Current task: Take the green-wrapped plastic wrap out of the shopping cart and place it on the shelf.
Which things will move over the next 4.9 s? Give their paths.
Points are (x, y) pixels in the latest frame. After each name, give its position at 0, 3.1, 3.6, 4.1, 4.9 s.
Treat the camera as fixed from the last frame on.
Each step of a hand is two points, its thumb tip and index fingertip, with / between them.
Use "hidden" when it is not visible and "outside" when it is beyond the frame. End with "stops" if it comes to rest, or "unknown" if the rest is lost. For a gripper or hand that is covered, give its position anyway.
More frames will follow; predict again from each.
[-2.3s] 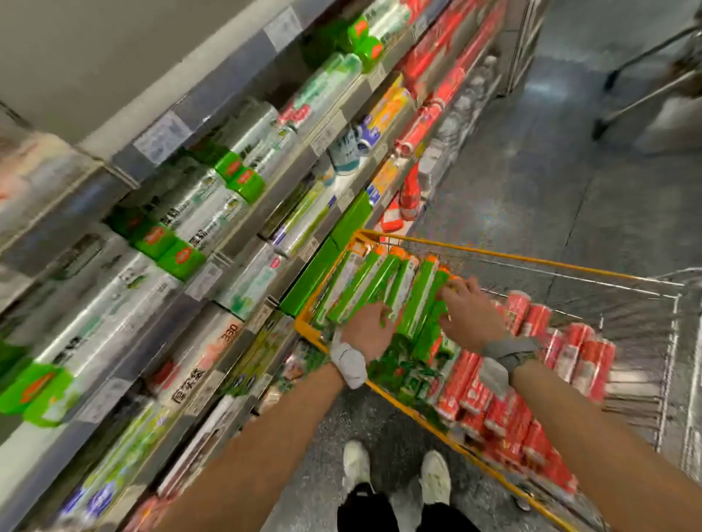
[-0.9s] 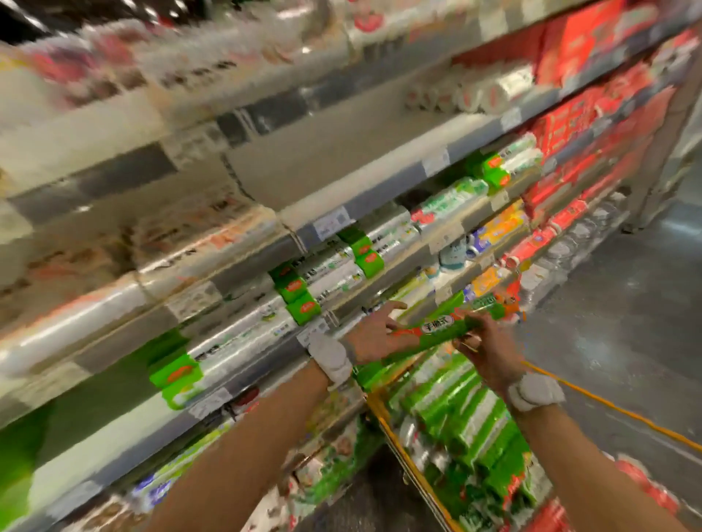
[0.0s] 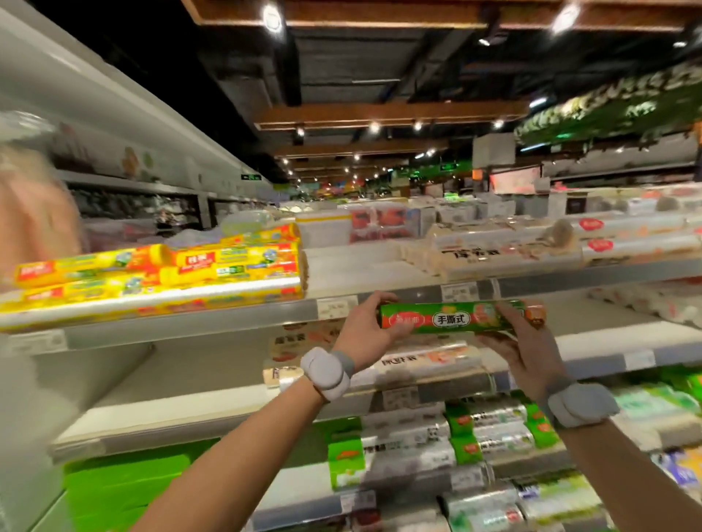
green plastic wrap roll: (461, 317) (339, 264) (339, 258) stops
right hand: (497, 306)/(491, 305) (361, 242)/(360, 240) (373, 204)/(366, 204) (564, 332)/(571, 327) outside

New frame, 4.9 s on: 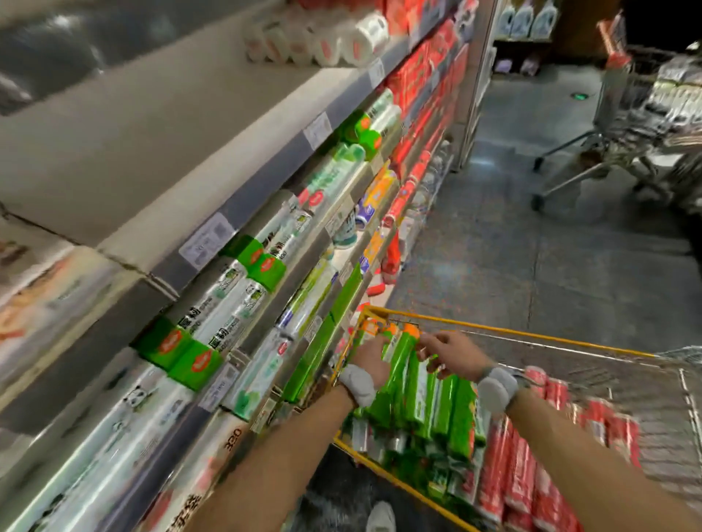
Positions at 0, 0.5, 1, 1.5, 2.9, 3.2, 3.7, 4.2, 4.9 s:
green plastic wrap roll: (380, 360) (378, 361) (373, 373) (390, 373) hidden hidden hidden outside outside
left hand: (383, 360)/(386, 343) (372, 388)/(359, 360) (386, 391)/(348, 368) (391, 415)/(360, 376) unknown
right hand: (419, 338)/(419, 354) (419, 357)/(417, 362) (419, 358)/(415, 365) (396, 335)/(395, 341) unknown

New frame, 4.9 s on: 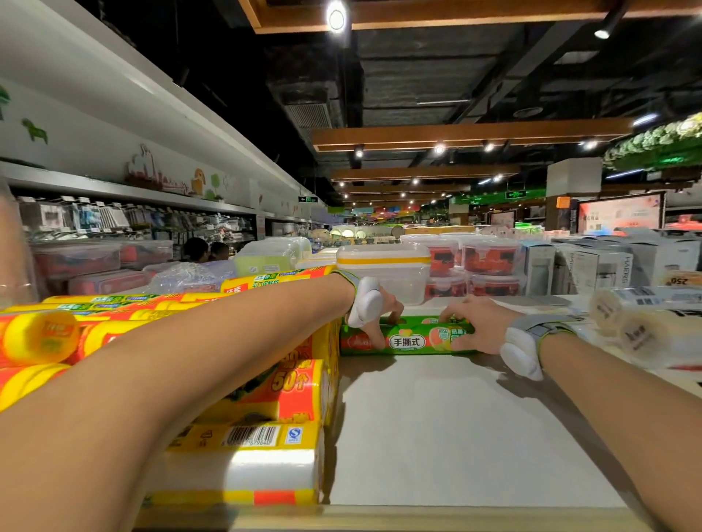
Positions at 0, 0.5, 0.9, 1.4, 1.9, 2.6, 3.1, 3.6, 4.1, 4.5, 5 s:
left hand: (385, 342)/(391, 313) (374, 339)/(379, 313) (379, 301)/(375, 296) (444, 248)/(440, 241) outside unknown
right hand: (448, 341)/(438, 318) (440, 343)/(435, 318) (434, 342)/(429, 306) (435, 309)/(427, 286) outside unknown

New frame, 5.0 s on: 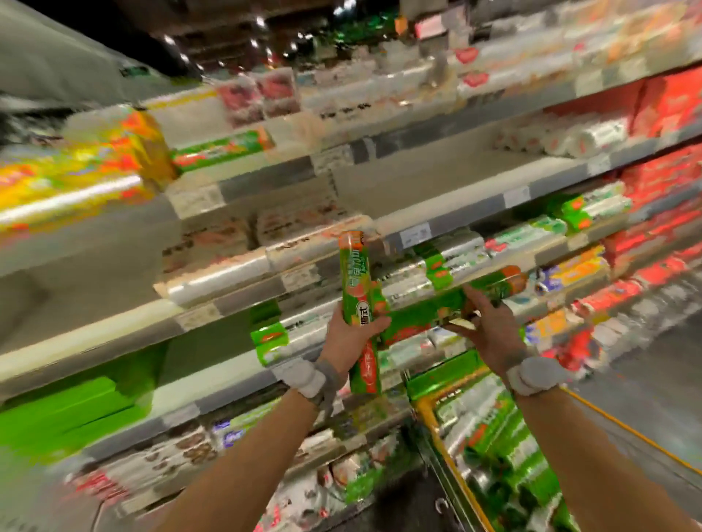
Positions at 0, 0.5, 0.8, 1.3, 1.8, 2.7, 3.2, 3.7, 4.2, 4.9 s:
green plastic wrap roll: (450, 304) (276, 236) (213, 208) (164, 128) (195, 98) (197, 150) (197, 150) (194, 151) (186, 148) (180, 140)
green plastic wrap roll: (359, 313) (157, 276) (54, 227) (52, 139) (81, 82) (102, 60) (109, 64) (112, 71) (92, 61) (152, 81)
left hand: (383, 322)/(363, 303) (203, 259)/(183, 245) (111, 225)/(104, 214) (114, 143)/(92, 142) (128, 91)/(90, 83) (136, 64)/(122, 68) (143, 68)/(132, 73) (148, 73)/(135, 78) (121, 62)/(118, 65) (154, 113)/(140, 82)
right hand: (458, 292)/(458, 293) (298, 217)/(324, 209) (253, 171)/(286, 168) (175, 140)/(163, 104) (218, 115)/(191, 84) (214, 153)/(199, 141) (211, 155)/(202, 144) (209, 156)/(193, 142) (202, 156)/(190, 135) (191, 30)/(199, 46)

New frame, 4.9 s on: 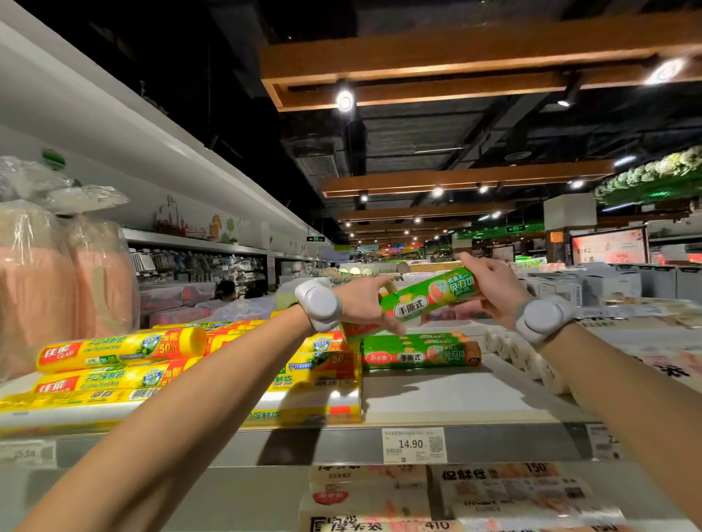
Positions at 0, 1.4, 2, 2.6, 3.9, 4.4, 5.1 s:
green plastic wrap roll: (417, 301) (413, 364) (409, 364) (411, 364) (422, 360) stops
left hand: (403, 328)/(394, 293) (368, 338)/(367, 339) (368, 341)/(370, 341) (378, 338)/(375, 332) outside unknown
right hand: (459, 257)/(455, 268) (426, 372)/(416, 347) (424, 369)/(410, 348) (411, 369)/(407, 337) unknown

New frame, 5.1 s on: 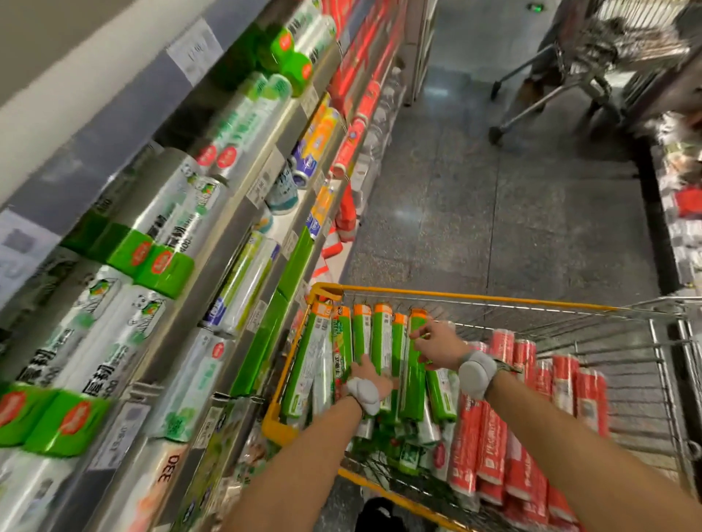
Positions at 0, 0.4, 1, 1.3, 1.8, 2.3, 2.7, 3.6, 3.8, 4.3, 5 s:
green plastic wrap roll: (381, 353) (375, 366) (355, 382) (272, 504) hidden hidden hidden hidden hidden hidden hidden
left hand: (393, 377)/(361, 359) (390, 382)/(353, 356) (362, 440)/(342, 376) outside/(223, 507) unknown
right hand: (416, 340)/(414, 339) (418, 346)/(416, 346) (392, 400)/(360, 361) (358, 523)/(289, 444) unknown

